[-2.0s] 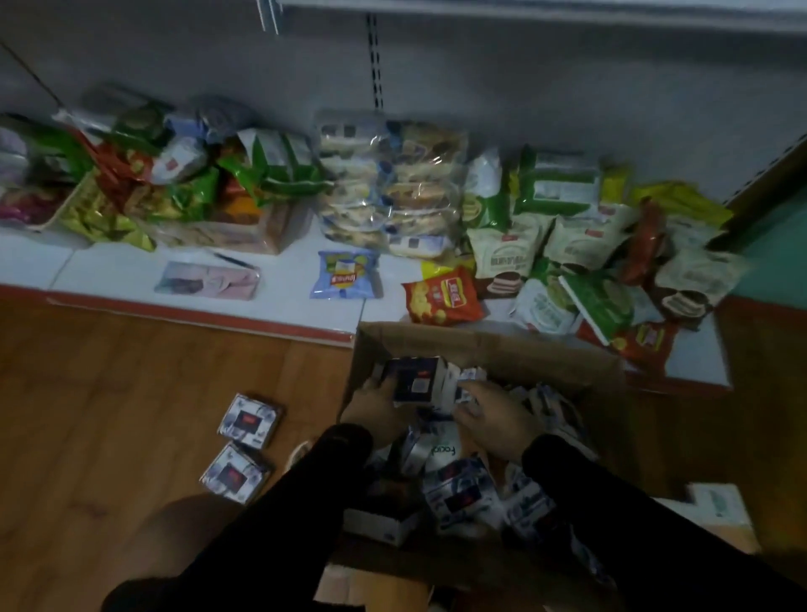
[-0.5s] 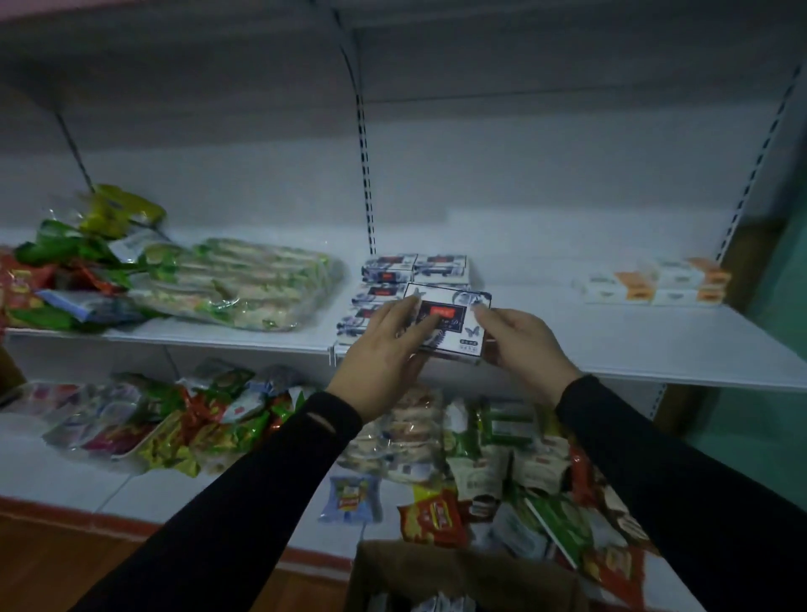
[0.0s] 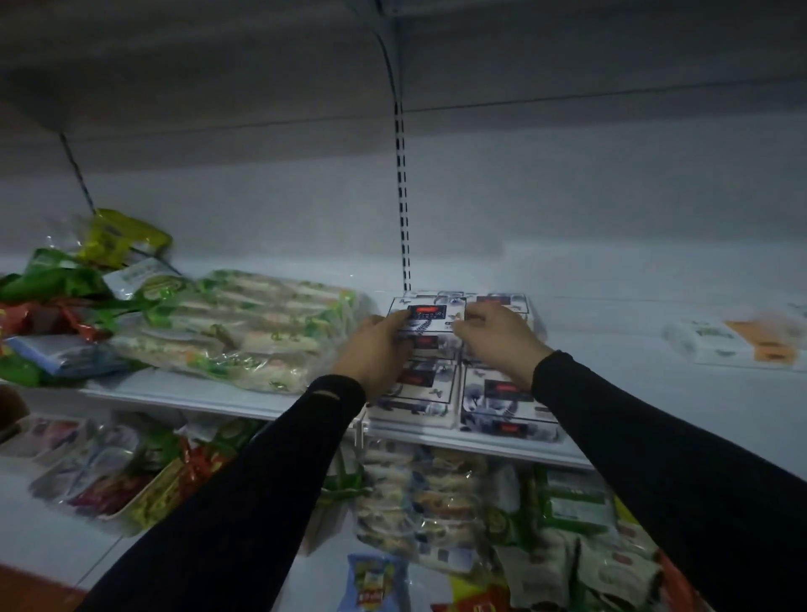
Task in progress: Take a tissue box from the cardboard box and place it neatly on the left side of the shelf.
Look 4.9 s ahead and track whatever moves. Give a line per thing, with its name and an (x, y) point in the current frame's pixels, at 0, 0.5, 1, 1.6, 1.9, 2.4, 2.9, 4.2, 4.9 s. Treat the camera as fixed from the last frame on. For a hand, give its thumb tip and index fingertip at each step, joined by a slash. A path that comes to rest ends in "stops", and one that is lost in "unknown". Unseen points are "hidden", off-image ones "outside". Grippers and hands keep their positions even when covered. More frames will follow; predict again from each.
blue and white floral tissue pack: (426, 315) (428, 328) (420, 332) stops
blue and white floral tissue pack: outside outside outside outside outside outside (638, 587) (507, 337) (498, 336)
left hand: (407, 338)/(410, 306) (416, 334)/(411, 318) (431, 527)/(416, 470) outside outside outside outside/(613, 554) (514, 352)/(509, 335) (544, 552)/(522, 490)
right hand: (454, 321)/(460, 326) (446, 348)/(452, 332) (554, 541)/(545, 488) outside outside outside (680, 525)/(662, 544) (637, 430)/(650, 396) (690, 539)/(687, 502)

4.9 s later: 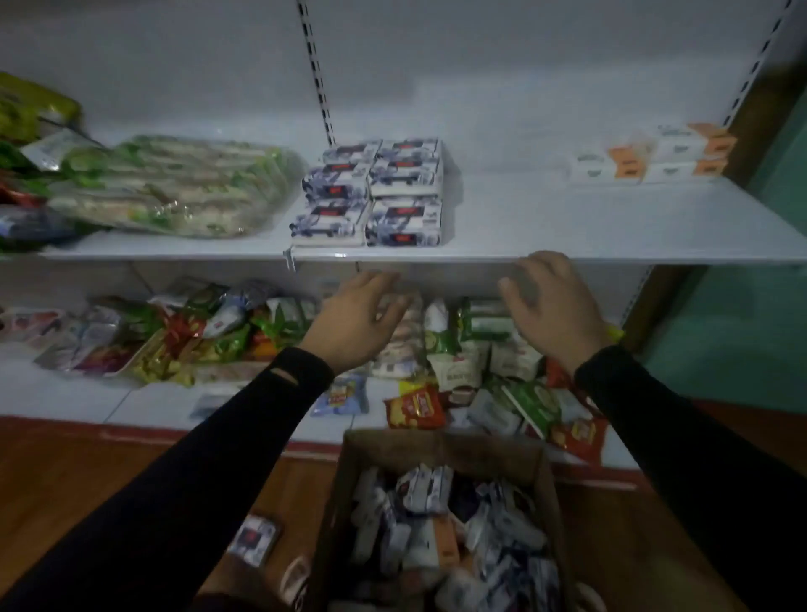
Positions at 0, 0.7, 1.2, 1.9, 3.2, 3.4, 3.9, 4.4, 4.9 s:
blue and white floral tissue pack: (517, 520) (505, 509) (484, 493) (460, 391) (332, 200) (332, 199) (322, 201) stops
blue and white floral tissue pack: (393, 536) (393, 536) (393, 536) (393, 536) (393, 536) (393, 536) (393, 536) (393, 536) (399, 515)
left hand: (404, 295)/(398, 267) (486, 519)/(477, 498) (471, 484)/(464, 474) (436, 396)/(426, 378) (310, 224)/(316, 203) (328, 223)/(318, 194) (347, 334)/(338, 313) (386, 497)/(382, 479) (382, 529)/(372, 517)
right hand: (506, 282)/(517, 267) (498, 532)/(507, 494) (505, 539)/(482, 494) (478, 406)/(498, 372) (495, 237)/(520, 218) (494, 238)/(519, 218) (488, 307)/(505, 286) (430, 491)/(436, 477) (393, 518)/(401, 509)

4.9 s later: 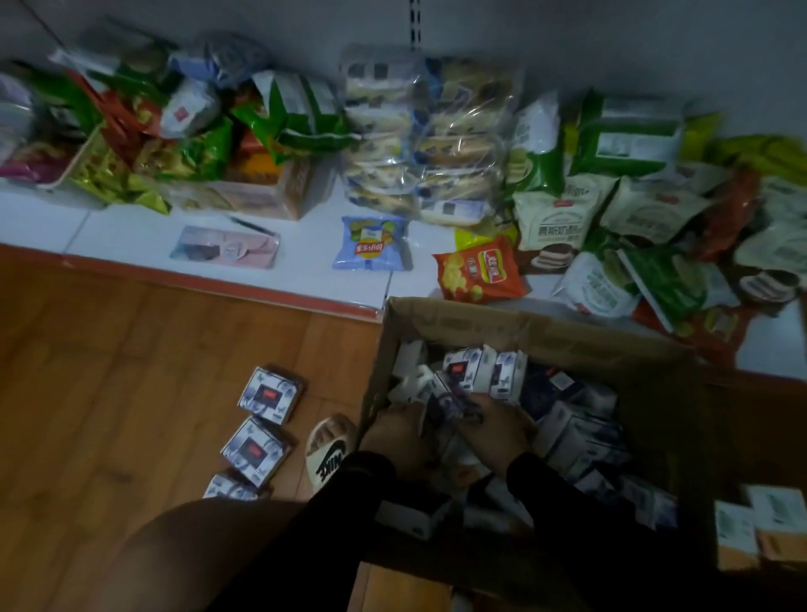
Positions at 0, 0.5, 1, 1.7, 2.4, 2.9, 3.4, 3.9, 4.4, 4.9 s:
blue and white floral tissue pack: (448, 399) (533, 310) hidden outside outside stops
blue and white floral tissue pack: (648, 503) (648, 503) (648, 503) (648, 503) (648, 503) (648, 503) (649, 543) (637, 501) (661, 382) hidden
left hand: (437, 429)/(420, 406) (529, 380)/(534, 290) unknown
right hand: (451, 415)/(458, 400) (599, 295)/(584, 282) unknown

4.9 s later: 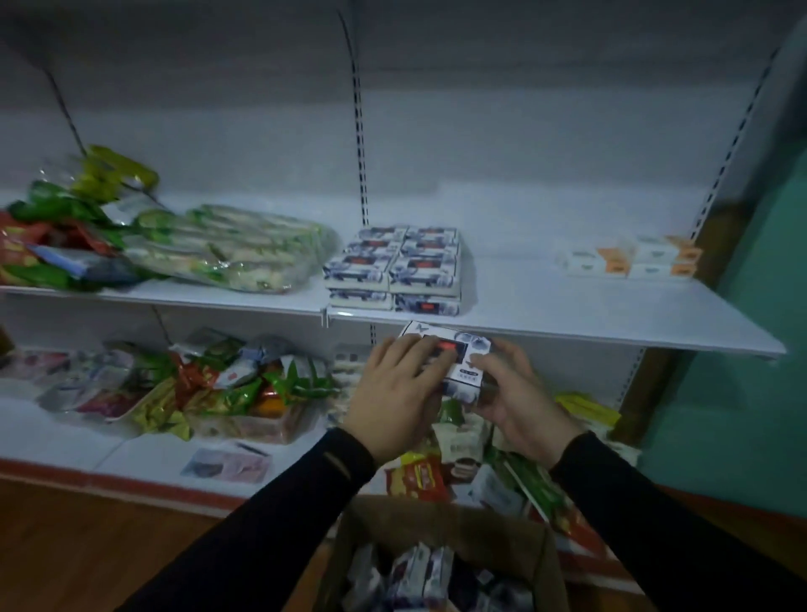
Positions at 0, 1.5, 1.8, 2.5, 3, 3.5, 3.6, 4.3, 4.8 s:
blue and white floral tissue pack: (449, 357) (390, 220) (392, 219) (379, 223) stops
blue and white floral tissue pack: outside outside outside outside outside outside outside (493, 527) (490, 349)
left hand: (437, 386)/(448, 351) (393, 221)/(379, 221) (396, 221)/(384, 220) (406, 293)/(390, 270) (457, 555)/(444, 526) outside outside (451, 548)/(469, 489) (451, 362)/(469, 328)
right hand: (468, 356)/(478, 340) (499, 297)/(518, 282) (500, 297)/(519, 281) (507, 340)/(518, 323) (501, 567)/(503, 551) outside outside (494, 493)/(498, 473) (510, 320)/(502, 328)

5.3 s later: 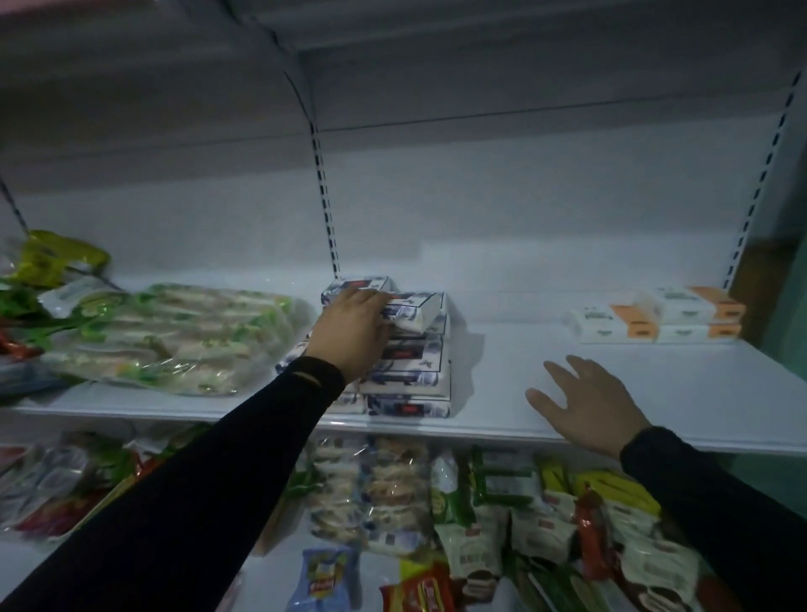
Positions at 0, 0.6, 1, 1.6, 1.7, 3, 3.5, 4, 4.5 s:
blue and white floral tissue pack: (406, 310) (419, 290) stops
blue and white floral tissue pack: hidden hidden hidden hidden hidden outside outside (432, 498) (349, 334)
left hand: (387, 320)/(389, 296) (426, 302)/(426, 279) (410, 301)/(420, 278) (418, 324)/(400, 288) (413, 346)/(392, 303) outside outside (422, 552)/(428, 486) (335, 363)/(341, 326)
right hand: (529, 390)/(547, 360) (526, 393)/(542, 363) (526, 392)/(543, 362) (532, 391)/(556, 368) (531, 391)/(554, 366) outside outside (481, 507)/(474, 496) (502, 400)/(522, 369)

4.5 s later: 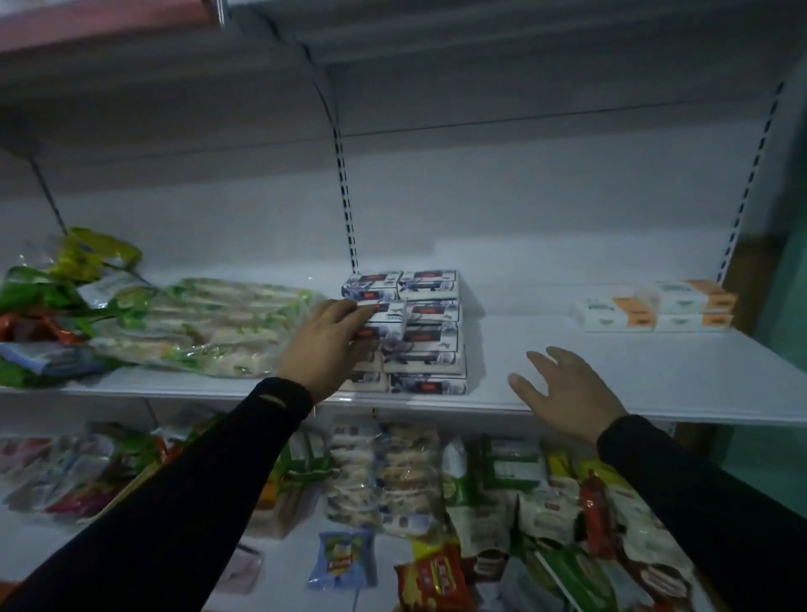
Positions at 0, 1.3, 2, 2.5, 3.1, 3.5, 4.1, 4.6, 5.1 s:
blue and white floral tissue pack: (375, 318) (365, 304) (355, 305) stops
blue and white floral tissue pack: outside outside outside outside outside outside (483, 456) (434, 294) (433, 300)
left hand: (363, 343)/(368, 310) (385, 308)/(361, 282) (435, 548)/(420, 495) outside outside outside (473, 501)/(484, 442) (437, 313)/(438, 281) (444, 309)/(425, 296)
right hand: (514, 377)/(531, 352) (502, 385)/(522, 360) (517, 573)/(522, 524) outside outside outside (509, 429)/(498, 433) (544, 368)/(563, 351) (543, 373)/(562, 353)

